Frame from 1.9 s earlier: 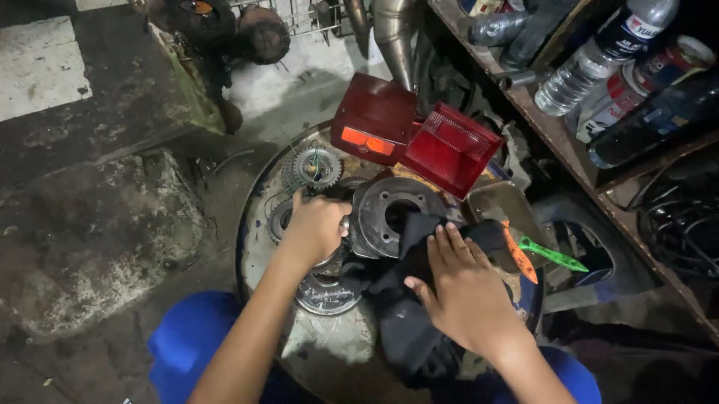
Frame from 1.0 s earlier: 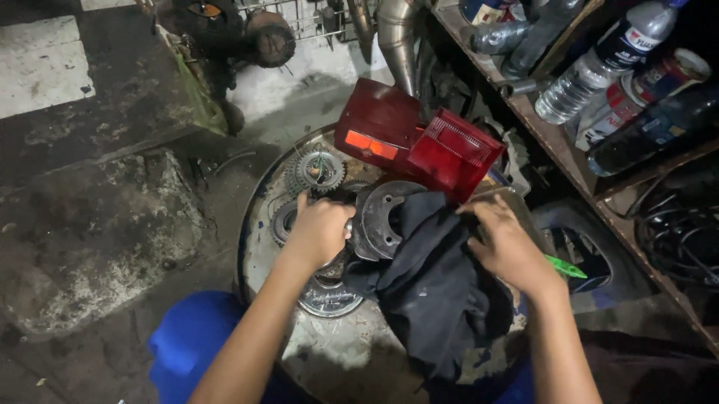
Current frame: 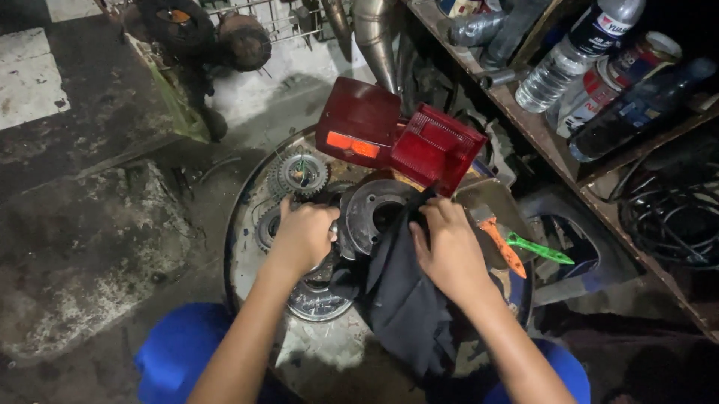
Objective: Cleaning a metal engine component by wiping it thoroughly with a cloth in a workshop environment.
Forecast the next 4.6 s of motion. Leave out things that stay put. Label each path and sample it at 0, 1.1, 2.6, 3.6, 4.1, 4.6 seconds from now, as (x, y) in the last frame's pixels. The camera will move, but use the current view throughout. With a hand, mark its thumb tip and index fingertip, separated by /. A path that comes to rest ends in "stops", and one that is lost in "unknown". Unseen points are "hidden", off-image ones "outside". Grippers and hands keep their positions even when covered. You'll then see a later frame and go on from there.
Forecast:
left hand: (330, 235)/(337, 219) (324, 229)/(330, 230) (329, 231)/(336, 226) (329, 231)/(338, 224) (329, 232)/(341, 220) (325, 229)/(331, 237)
right hand: (414, 225)/(420, 217) (351, 273)/(335, 232) (345, 272)/(347, 210) (379, 255)/(409, 206) (350, 247)/(371, 192) (343, 289)/(348, 224)

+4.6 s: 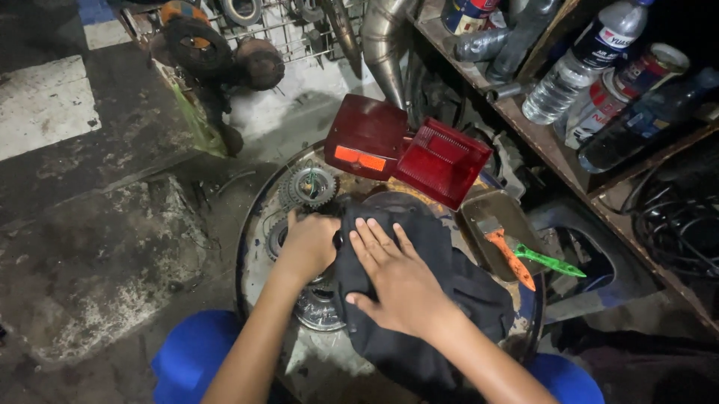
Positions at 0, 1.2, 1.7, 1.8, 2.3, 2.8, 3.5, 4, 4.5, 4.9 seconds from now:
left hand: (332, 238)/(339, 246) (336, 242)/(346, 235) (333, 240)/(343, 232) (331, 239)/(343, 231) (336, 243)/(342, 228) (336, 243)/(342, 229) (337, 241)/(345, 229) (340, 246)/(345, 228) (334, 243)/(339, 245) (336, 243)/(346, 232)
right hand: (348, 297)/(353, 232) (386, 251)/(410, 205) (355, 275)/(364, 218) (360, 282)/(363, 226) (384, 322)/(379, 257) (392, 283)/(416, 224) (367, 282)/(366, 214) (388, 313)/(385, 247) (396, 287)/(418, 221) (378, 262)/(410, 206)

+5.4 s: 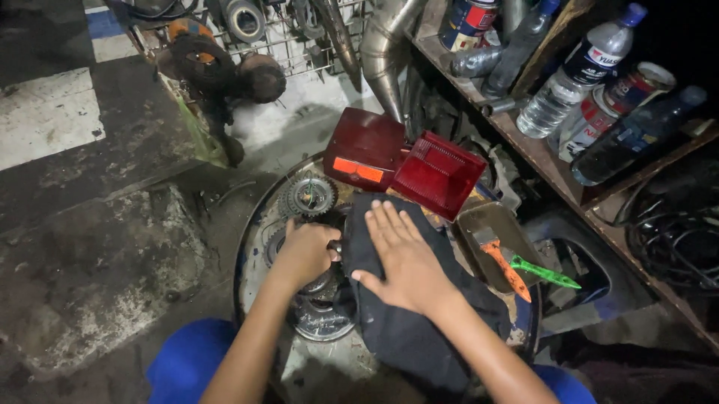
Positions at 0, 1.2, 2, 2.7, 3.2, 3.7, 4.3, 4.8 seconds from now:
black cloth: (416, 294) (414, 294) (430, 304) (418, 311) (424, 303) (420, 295) (423, 302) (418, 311)
left hand: (334, 253)/(343, 242) (332, 254)/(346, 243) (336, 259)/(338, 252) (332, 254)/(342, 245) (334, 252)/(343, 242) (334, 255)/(342, 244) (331, 253)/(331, 258) (333, 254)/(340, 241)
right hand: (355, 280)/(369, 216) (368, 281)/(388, 214) (385, 291)/(365, 265) (396, 294)/(410, 227) (383, 254)/(400, 213) (366, 257)/(369, 221) (377, 284)/(358, 269) (402, 286)/(394, 281)

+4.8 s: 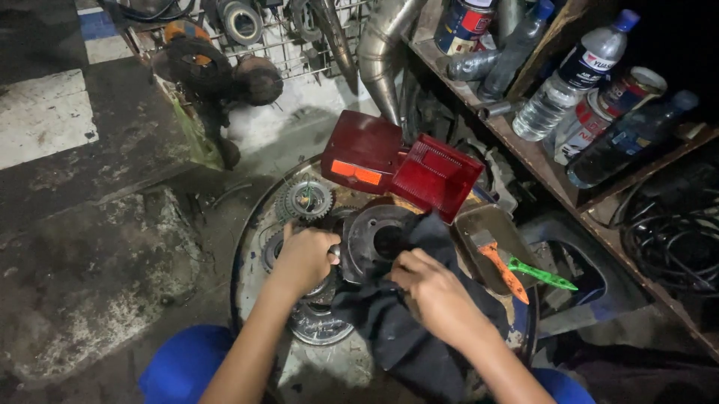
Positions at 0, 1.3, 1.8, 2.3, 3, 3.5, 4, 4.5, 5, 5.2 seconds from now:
black cloth: (418, 314) (423, 309) (422, 301) (421, 297) (418, 314) (420, 318) (418, 311) (421, 301) (424, 302) (426, 306)
left hand: (332, 256)/(338, 244) (334, 255)/(339, 245) (333, 256)/(338, 244) (333, 256)/(337, 246) (331, 254)/(339, 243) (332, 254)/(340, 244) (333, 258)/(340, 244) (334, 255)/(339, 246) (334, 255)/(340, 245) (333, 257)/(333, 260)
right hand: (402, 288)/(394, 284) (423, 239)/(425, 229) (393, 238)/(394, 225) (365, 262)/(357, 236) (392, 290)/(385, 283) (419, 266)/(417, 266) (416, 231)/(412, 228) (381, 240)/(373, 227) (372, 268)/(358, 261) (378, 282)/(360, 270)

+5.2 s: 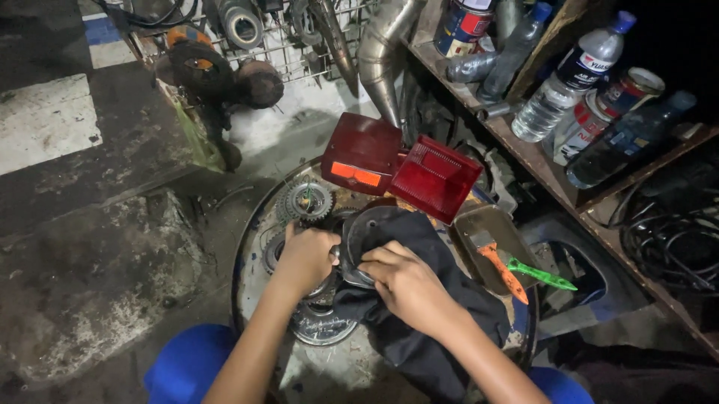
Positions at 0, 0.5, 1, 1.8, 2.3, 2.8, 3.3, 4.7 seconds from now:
left hand: (333, 258)/(333, 260) (332, 258)/(339, 247) (332, 257)/(339, 246) (334, 256)/(338, 249) (333, 255)/(339, 244) (332, 255)/(339, 240) (334, 256)/(338, 249) (331, 257)/(340, 246)
right hand: (376, 282)/(359, 270) (400, 289)/(391, 283) (420, 268)/(414, 253) (366, 255)/(360, 227) (365, 283)/(355, 274) (387, 288)/(401, 296) (400, 278)/(421, 288) (420, 249)/(417, 232)

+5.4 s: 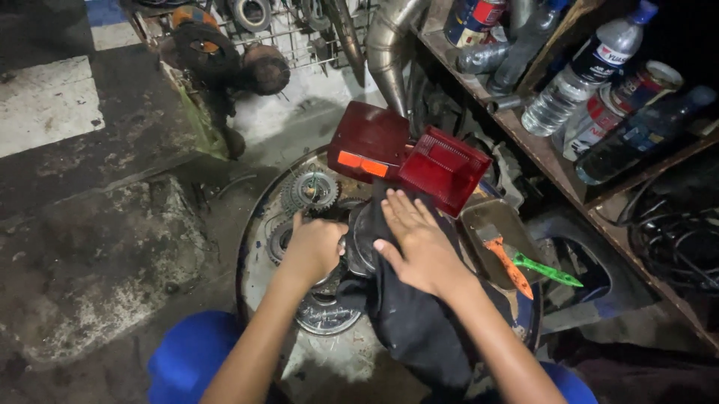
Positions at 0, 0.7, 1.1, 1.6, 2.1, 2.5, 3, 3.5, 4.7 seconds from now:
black cloth: (418, 287) (424, 296) (429, 302) (425, 293) (422, 295) (422, 293) (427, 301) (425, 296) (431, 303)
left hand: (339, 247)/(346, 235) (340, 248)/(338, 252) (336, 246)/(338, 252) (339, 247)/(348, 235) stops
right hand: (375, 245)/(384, 204) (360, 301)/(361, 244) (382, 280)/(402, 225) (379, 248)/(399, 202) (368, 253)/(376, 204) (355, 279)/(349, 229) (385, 280)/(378, 234) (377, 251)/(382, 206) (395, 272)/(390, 229)

